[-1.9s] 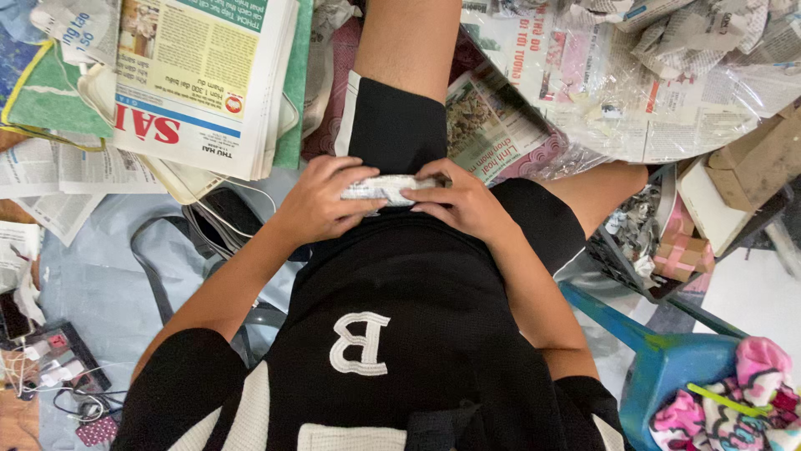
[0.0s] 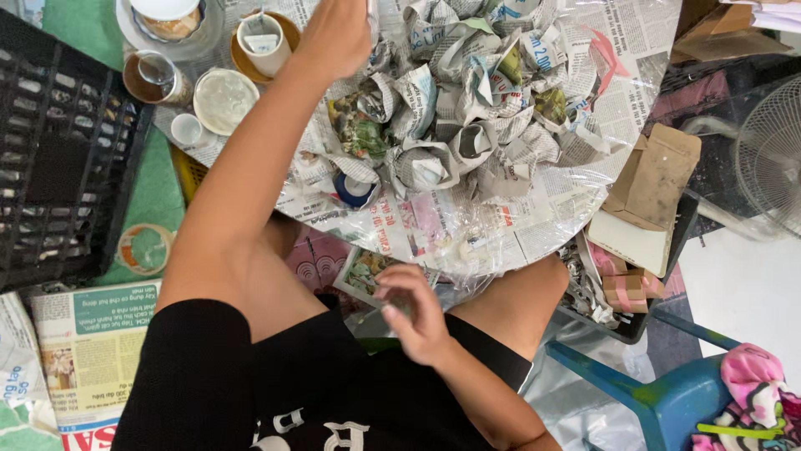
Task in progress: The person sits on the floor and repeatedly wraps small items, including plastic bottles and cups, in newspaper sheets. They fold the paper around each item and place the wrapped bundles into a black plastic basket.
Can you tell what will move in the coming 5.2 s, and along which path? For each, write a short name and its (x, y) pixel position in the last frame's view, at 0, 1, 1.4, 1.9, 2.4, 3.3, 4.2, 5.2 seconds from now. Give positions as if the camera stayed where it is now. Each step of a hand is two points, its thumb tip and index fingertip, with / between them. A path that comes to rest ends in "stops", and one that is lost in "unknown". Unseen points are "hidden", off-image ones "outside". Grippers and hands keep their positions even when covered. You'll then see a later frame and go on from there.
newspaper sheet with blue headline: hidden hidden hidden outside (170, 367) (353, 358) (337, 353) (359, 336)
right hand: (387, 309)/(383, 285) (344, 325)/(335, 300) (248, 399)/(224, 370) (220, 418)/(190, 392) (271, 356)/(257, 321) (369, 352)/(387, 352) (371, 368)/(376, 338) (423, 341)/(430, 340)

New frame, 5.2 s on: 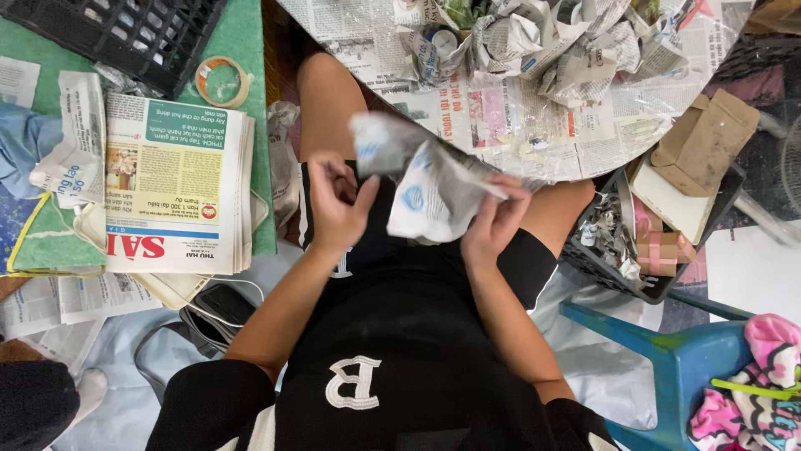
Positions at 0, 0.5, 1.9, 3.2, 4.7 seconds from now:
newspaper sheet with blue headline: (425, 182) (414, 181) (327, 176) (324, 176) (326, 190)
small white cup: hidden hidden hidden outside (334, 175)
left hand: (380, 184)/(352, 164) (388, 184)/(385, 165) (371, 186)/(360, 148) (366, 176)/(356, 136) (277, 171)/(275, 166)
right hand: (489, 194)/(498, 190) (468, 209)/(481, 209) (397, 200)/(420, 158) (290, 30)/(277, 5) (347, 201)/(360, 193)

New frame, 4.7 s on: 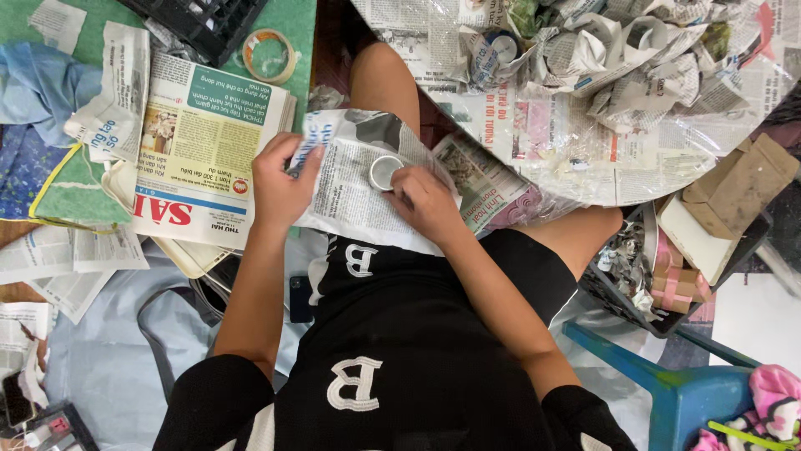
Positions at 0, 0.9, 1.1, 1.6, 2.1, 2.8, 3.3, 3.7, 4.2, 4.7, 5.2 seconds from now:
newspaper sheet with blue headline: (365, 182) (412, 182) (412, 183) (399, 192) (379, 196) (377, 186) (365, 176) (355, 185) (356, 184) (367, 168) (384, 172)
left hand: (319, 154)/(317, 148) (368, 190)/(388, 176) (374, 196)/(395, 176) (390, 192)/(398, 179) (381, 169)/(396, 142) (370, 161)/(380, 145) (373, 168)/(380, 145) (349, 179)/(345, 149) (351, 215)/(328, 197) (356, 174)/(368, 178) (379, 198)/(384, 177)
right hand: (384, 196)/(400, 190) (391, 193)/(398, 178) (416, 177)/(440, 151) (430, 172)/(417, 169) (367, 219)/(381, 172) (404, 218)/(423, 180) (391, 197)/(383, 172) (388, 193)/(375, 163) (389, 183)/(376, 166) (391, 190)/(381, 170) (398, 204)/(389, 174)

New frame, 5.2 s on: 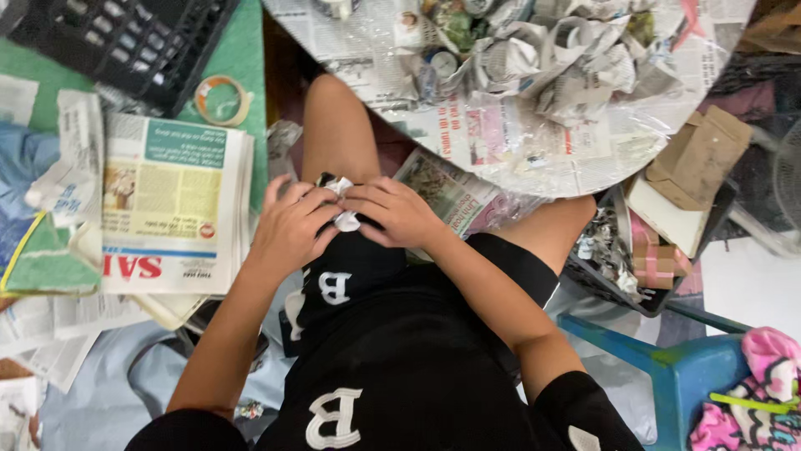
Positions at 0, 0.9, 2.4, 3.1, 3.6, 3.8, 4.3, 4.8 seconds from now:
newspaper sheet with blue headline: (339, 203) outside outside stops
torn crumpled newspaper sheet: hidden hidden hidden outside (226, 169) (275, 187) (352, 226) (386, 209)
left hand: (339, 228)/(340, 207) (439, 163)/(438, 124) outside outside (194, 178)/(190, 157) (242, 207)/(224, 184) (319, 223)/(318, 222) (364, 226)/(353, 227)
right hand: (360, 230)/(344, 204) (556, 27)/(564, 1) (282, 191)/(259, 136) (241, 214)/(218, 165) (274, 194)/(262, 154) (302, 192)/(297, 179) (378, 223)/(396, 221) (404, 238)/(435, 188)

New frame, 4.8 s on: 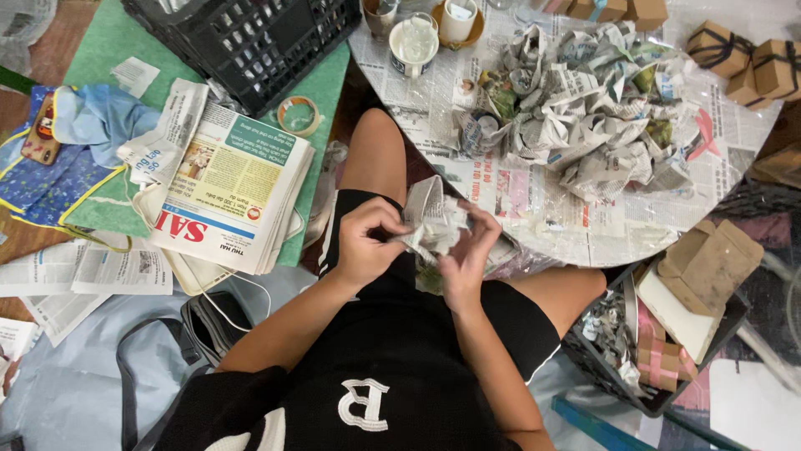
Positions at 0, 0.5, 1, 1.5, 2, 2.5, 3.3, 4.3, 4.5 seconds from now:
torn crumpled newspaper sheet: (433, 220) (444, 223) (452, 239) (445, 226) (389, 183) (352, 229) (367, 235) (369, 217) (369, 219)
left hand: (409, 232)/(401, 229) (416, 227)/(395, 215) (449, 267)/(428, 233) (422, 232)/(420, 217) (334, 182)/(317, 163) (384, 244)/(391, 225) (407, 236)/(421, 228) (410, 226)/(418, 184) (411, 226)/(417, 184)
right hand: (443, 248)/(477, 212) (462, 242)/(491, 226) (491, 259)/(479, 245) (466, 234)/(469, 249) (472, 228)/(460, 225) (421, 238)/(420, 254) (436, 96)/(435, 79) unknown

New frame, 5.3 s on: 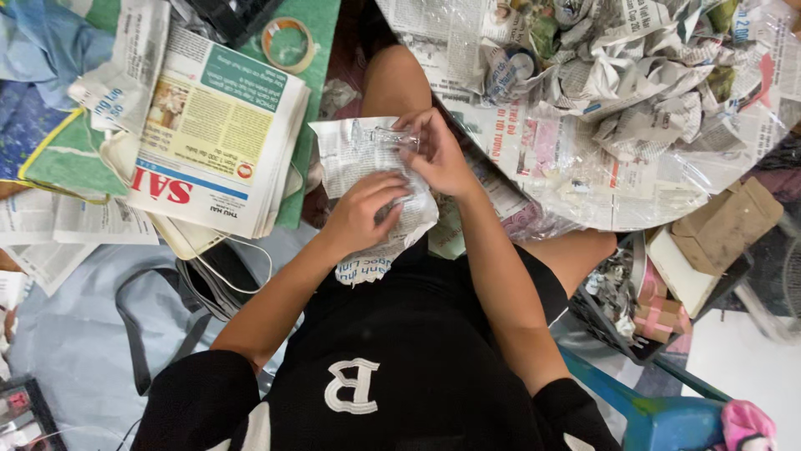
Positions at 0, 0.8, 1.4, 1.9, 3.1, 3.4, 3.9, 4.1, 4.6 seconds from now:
torn crumpled newspaper sheet: (373, 194) (386, 211) (383, 201) (377, 205) (367, 204) (367, 203) (374, 200) (377, 192) (386, 210)
left hand: (405, 210)/(413, 195) (367, 138)/(363, 130) (370, 163)/(357, 139) (371, 165)/(371, 133) (361, 164)/(377, 141) (368, 164)/(373, 154) (364, 173)/(375, 154) (367, 158)/(375, 146) (365, 190)/(376, 178)
right hand: (401, 153)/(412, 134) (401, 161)/(405, 146) (397, 153)/(409, 118) (403, 162)/(416, 130) (404, 177)/(396, 151) (404, 176)/(395, 164) (403, 185)/(395, 158) (404, 174)/(396, 149) (404, 190)/(391, 165)

